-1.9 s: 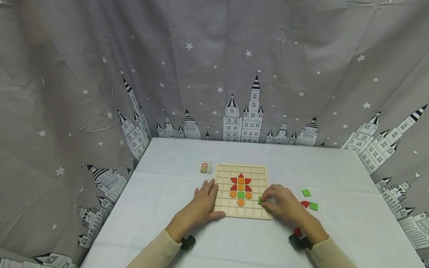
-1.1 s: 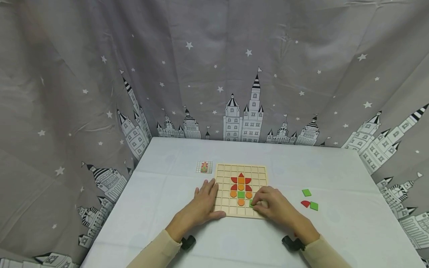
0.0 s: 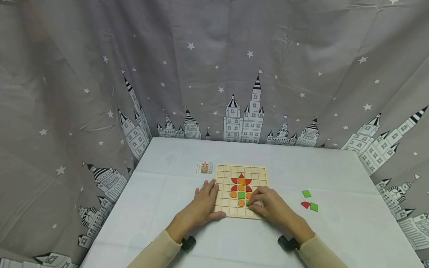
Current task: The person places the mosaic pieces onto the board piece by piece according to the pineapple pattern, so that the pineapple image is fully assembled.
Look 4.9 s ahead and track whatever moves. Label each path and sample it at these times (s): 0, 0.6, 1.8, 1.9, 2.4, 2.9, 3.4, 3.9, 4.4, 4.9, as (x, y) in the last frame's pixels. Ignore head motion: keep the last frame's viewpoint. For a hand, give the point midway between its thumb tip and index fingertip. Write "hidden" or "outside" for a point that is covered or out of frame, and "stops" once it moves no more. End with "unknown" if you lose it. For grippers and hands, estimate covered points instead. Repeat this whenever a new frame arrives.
green square tile: (306, 194) (306, 194) (306, 194) (307, 194) (306, 193) (303, 192) (293, 190) (278, 192) (257, 197) (242, 203)
right hand: (240, 207) (252, 200) (292, 190) (293, 191) (293, 192) (290, 191) (281, 191) (268, 192) (249, 197) (233, 203)

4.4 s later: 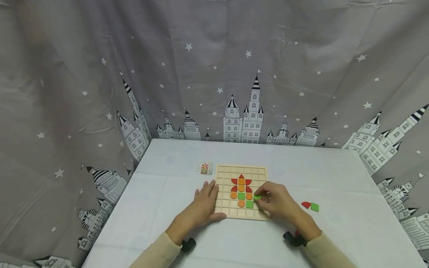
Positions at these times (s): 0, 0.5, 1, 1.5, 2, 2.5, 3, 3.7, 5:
green square tile: (257, 198) (241, 204) (235, 206) stops
right hand: (249, 198) (233, 204) (227, 206) (225, 206) (223, 206) (228, 204) (248, 202) (290, 203) (300, 203)

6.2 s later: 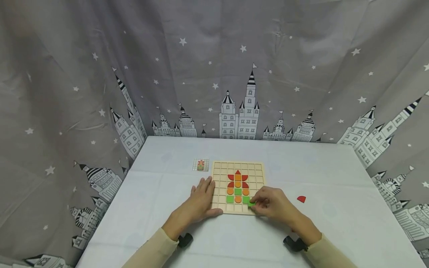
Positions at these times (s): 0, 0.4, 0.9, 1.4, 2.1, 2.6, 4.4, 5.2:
green square tile: (252, 202) (242, 208) (239, 208) stops
red quarter-circle tile: (295, 228) (295, 228) (295, 228) (295, 228) (295, 228) (295, 228) (294, 217) (278, 210)
right hand: (244, 205) (235, 209) (231, 211) unknown

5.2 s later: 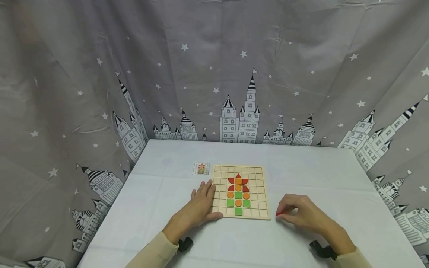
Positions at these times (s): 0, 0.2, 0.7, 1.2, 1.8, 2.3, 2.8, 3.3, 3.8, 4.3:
red quarter-circle tile: (279, 214) (271, 213) (253, 213) (249, 213) stops
right hand: (268, 215) (261, 215) (244, 215) (240, 215) (237, 214) (239, 213) (257, 205) (287, 200) (293, 203) (290, 203)

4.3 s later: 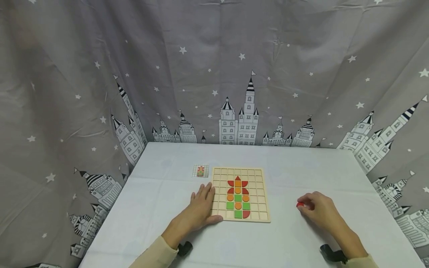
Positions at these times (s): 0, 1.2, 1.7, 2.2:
red quarter-circle tile: (300, 204) (283, 202) (261, 202) (236, 213)
right hand: (290, 205) (270, 202) (249, 204) (228, 213)

